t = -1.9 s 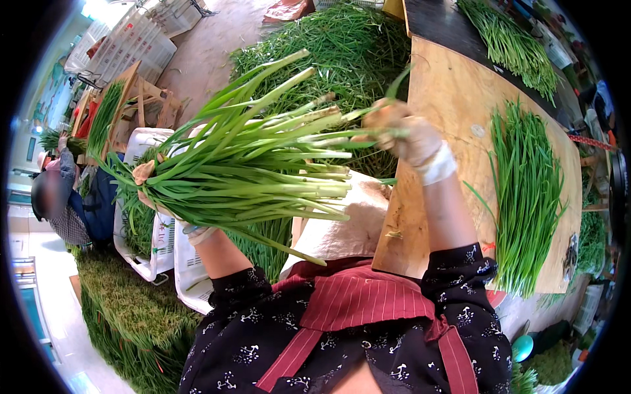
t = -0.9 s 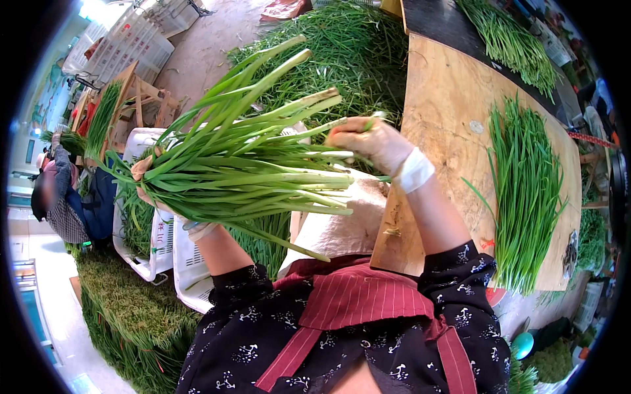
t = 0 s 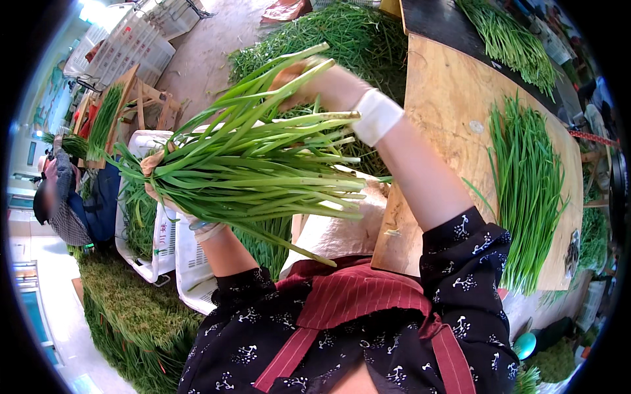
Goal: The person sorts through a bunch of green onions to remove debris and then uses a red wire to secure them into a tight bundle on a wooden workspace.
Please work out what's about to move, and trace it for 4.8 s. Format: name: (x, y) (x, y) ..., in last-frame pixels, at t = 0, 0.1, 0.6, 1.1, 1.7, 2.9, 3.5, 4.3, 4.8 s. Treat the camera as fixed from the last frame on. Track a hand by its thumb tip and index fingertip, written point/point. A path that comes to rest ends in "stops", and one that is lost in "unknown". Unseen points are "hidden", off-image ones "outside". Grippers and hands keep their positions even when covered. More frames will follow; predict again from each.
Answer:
bunch of green onions: (239, 165) (239, 167) (244, 167) (236, 174) (241, 162) (246, 127) (251, 96) (256, 63) (267, 48)
left hand: (145, 185)/(143, 170) (144, 186)/(143, 171) (146, 186)/(144, 170) (150, 178)/(150, 174) (148, 175)/(149, 173) (167, 149)/(170, 137) (165, 119)/(167, 114) (165, 83)/(170, 77) (158, 70)/(162, 62)
right hand: (283, 89)/(274, 82) (310, 60)/(302, 53) (287, 136)/(282, 124) (388, 84)/(392, 66) (316, 142)/(303, 143) (330, 119)/(322, 130) (374, 116)/(367, 117) (290, 193)/(294, 181) (325, 60)/(323, 69)

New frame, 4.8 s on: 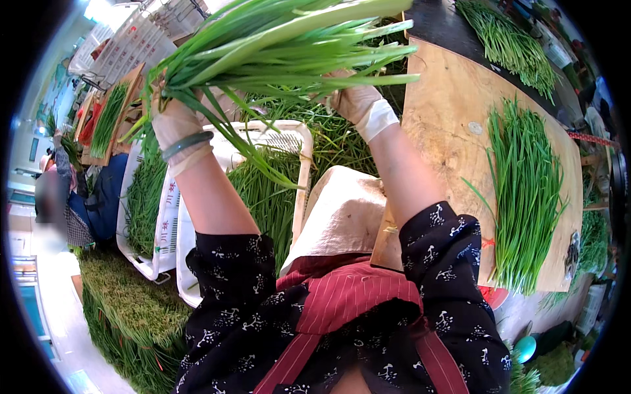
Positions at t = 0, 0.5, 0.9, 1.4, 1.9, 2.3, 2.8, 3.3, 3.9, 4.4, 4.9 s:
bunch of green onions: (271, 49) (250, 71) (263, 73) (269, 80) (264, 99) (256, 119) (257, 120) (268, 129) (249, 135) (233, 159) (233, 172)
left hand: (166, 68)/(170, 60) (194, 106)/(189, 97) (210, 107)/(205, 96) (216, 115)/(211, 105) (190, 133)/(195, 123) (194, 142)/(192, 132) (193, 150)/(195, 134) (193, 143)/(201, 128) (180, 159)/(185, 139) (161, 172)/(161, 172) (153, 177)/(155, 183)
right hand: (327, 62)/(325, 70) (429, 50)/(412, 46) (338, 79)/(335, 80) (331, 94)/(323, 76) (356, 94)/(351, 80) (453, 52)/(446, 46) (327, 107)/(329, 99) (430, 32)/(420, 33) (323, 141)/(313, 131) (400, 163)/(393, 159) (325, 165)/(321, 147)

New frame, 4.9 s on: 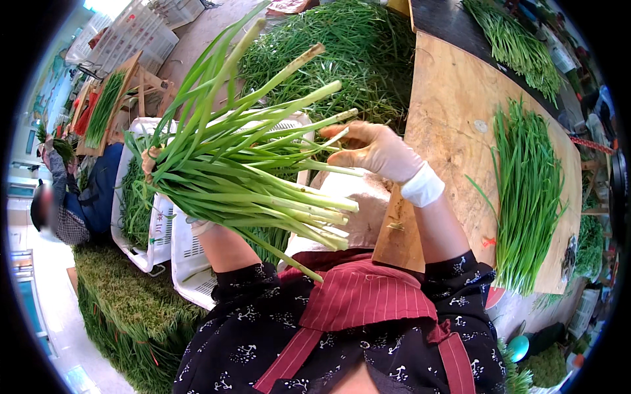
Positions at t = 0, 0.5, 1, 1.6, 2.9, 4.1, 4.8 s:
bunch of green onions: (232, 163) (230, 167) (242, 157) (264, 159) (442, 107) (383, 156) (386, 129)
left hand: (147, 167)/(149, 173) (145, 168)/(148, 168) (152, 164)/(151, 156) (145, 158)/(148, 155) (356, 67)/(374, 66) (317, 110)/(330, 107) (356, 82)/(364, 83)
right hand: (330, 157)/(326, 139) (396, 100)/(384, 96) (301, 105)/(293, 99) (385, 71)/(385, 66) (493, 175)/(492, 169) (482, 137)/(484, 118) (402, 228)/(439, 176)

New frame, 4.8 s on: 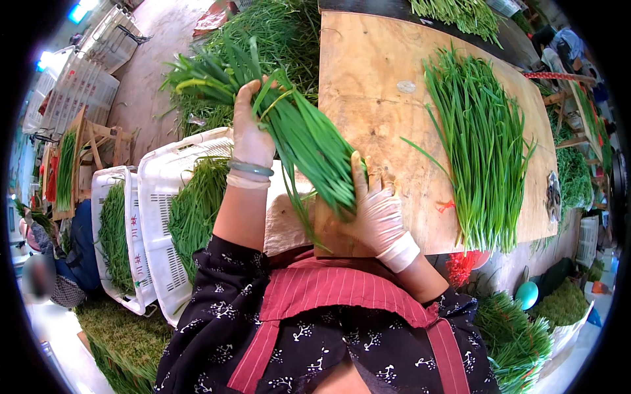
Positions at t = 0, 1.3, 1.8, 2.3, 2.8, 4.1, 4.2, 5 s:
bunch of green onions: (291, 123) (389, 113) (361, 112) (338, 125) (283, 129) (167, 161) (166, 160) (174, 166)
left hand: (249, 88)/(259, 85) (249, 162)/(265, 159) (356, 176)/(370, 168) (344, 183)/(349, 174) (281, 220)/(291, 211) (189, 275)/(194, 262) (189, 277)/(194, 262) (194, 275)/(202, 268)
right hand: (342, 216)/(362, 153) (415, 189)/(418, 147) (370, 177)/(356, 169) (352, 176)/(363, 159) (371, 130)/(390, 109) (231, 100)/(232, 93) (238, 107)/(239, 102) (212, 116)/(217, 119)

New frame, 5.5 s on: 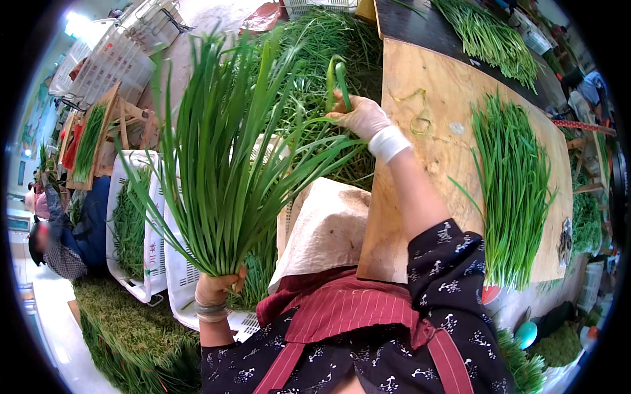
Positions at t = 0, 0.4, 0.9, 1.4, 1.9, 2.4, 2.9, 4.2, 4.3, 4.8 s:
bunch of green onions: (225, 167) (213, 168) (188, 163) (190, 178) (230, 180) (202, 172) (208, 171) (247, 166) (242, 167) (243, 181)
left hand: (233, 279)/(238, 272) (223, 269)/(229, 264) (202, 259)/(213, 242) (199, 279)/(214, 259) (230, 292)/(231, 277) (161, 227)/(153, 196) (173, 232)/(158, 202) (209, 231)/(190, 204) (205, 235)/(187, 209) (201, 252)/(182, 232)
right hand: (334, 107)/(347, 94) (389, 88)/(392, 81) (319, 182)/(315, 168) (273, 178)/(270, 170) (339, 121)/(333, 110) (353, 94)/(342, 66) (327, 136)/(313, 115) (319, 185)/(313, 180) (360, 164)/(347, 157) (373, 86)/(370, 85)

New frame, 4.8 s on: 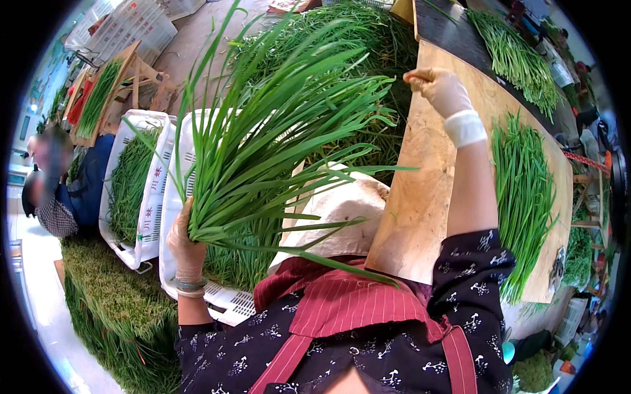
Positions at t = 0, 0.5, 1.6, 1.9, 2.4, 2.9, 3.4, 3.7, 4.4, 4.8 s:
bunch of green onions: (261, 153) (261, 149) (258, 161) (262, 171) (260, 169) (204, 163) (190, 158) (235, 93) (435, 157) (429, 160)
left hand: (205, 221)/(188, 197) (208, 227)/(183, 205) (204, 232)/(193, 213) (211, 234)/(203, 211) (211, 236)/(198, 216) (219, 235)/(220, 220) (189, 204)/(198, 198) (233, 130)/(251, 126) (453, 256)/(456, 245) (446, 173)/(450, 170)
right hand: (409, 82)/(406, 81) (382, 85)/(376, 90) (409, 74)/(411, 65) (300, 67)/(303, 49) (376, 18)/(385, 1) (317, 123)/(297, 95) (391, 191)/(386, 190) (501, 147)/(505, 142) (421, 216)/(452, 179) (415, 235)/(450, 180)

